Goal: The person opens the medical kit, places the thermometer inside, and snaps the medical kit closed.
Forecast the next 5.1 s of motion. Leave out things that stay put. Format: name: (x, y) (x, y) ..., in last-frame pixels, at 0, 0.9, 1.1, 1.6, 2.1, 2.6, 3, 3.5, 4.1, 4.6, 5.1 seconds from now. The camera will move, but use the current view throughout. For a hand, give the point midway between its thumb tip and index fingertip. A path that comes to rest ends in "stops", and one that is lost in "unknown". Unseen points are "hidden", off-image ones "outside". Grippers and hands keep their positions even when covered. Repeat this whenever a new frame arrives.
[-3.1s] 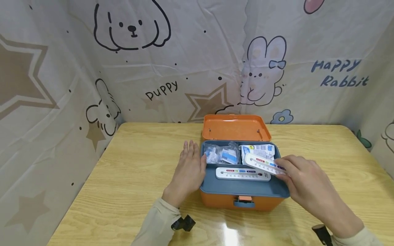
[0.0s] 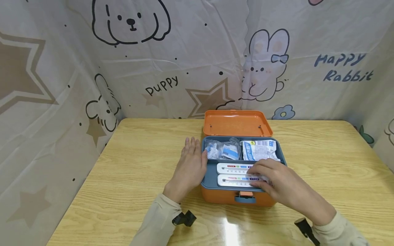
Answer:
right hand: (248, 178) (250, 177) (250, 177) (255, 171) (272, 144) (274, 135) (270, 133) (271, 131) stops

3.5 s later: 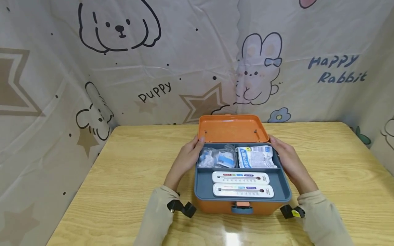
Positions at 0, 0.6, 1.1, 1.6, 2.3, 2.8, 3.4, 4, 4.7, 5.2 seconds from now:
left hand: (201, 134) (201, 134) (201, 131) (200, 130) (197, 127) (197, 126) (197, 125) (197, 127) (197, 130) (196, 132)
right hand: (267, 135) (268, 135) (267, 134) (267, 133) (268, 130) (271, 128) (274, 128) (276, 130) (279, 132) (282, 134)

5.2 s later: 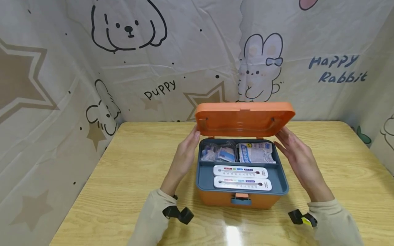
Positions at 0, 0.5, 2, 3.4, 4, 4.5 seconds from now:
orange and blue medical kit box: (242, 160) (242, 162) (243, 168) stops
left hand: (198, 127) (196, 131) (198, 142) (201, 155) (202, 156) (202, 158)
right hand: (280, 130) (283, 132) (287, 148) (285, 155) (285, 157) (283, 157)

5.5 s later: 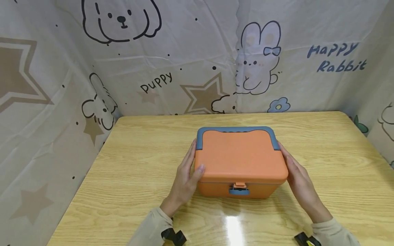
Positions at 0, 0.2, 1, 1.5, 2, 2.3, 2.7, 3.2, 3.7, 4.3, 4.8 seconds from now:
right hand: (280, 150) (280, 150) (275, 137) (263, 134) unknown

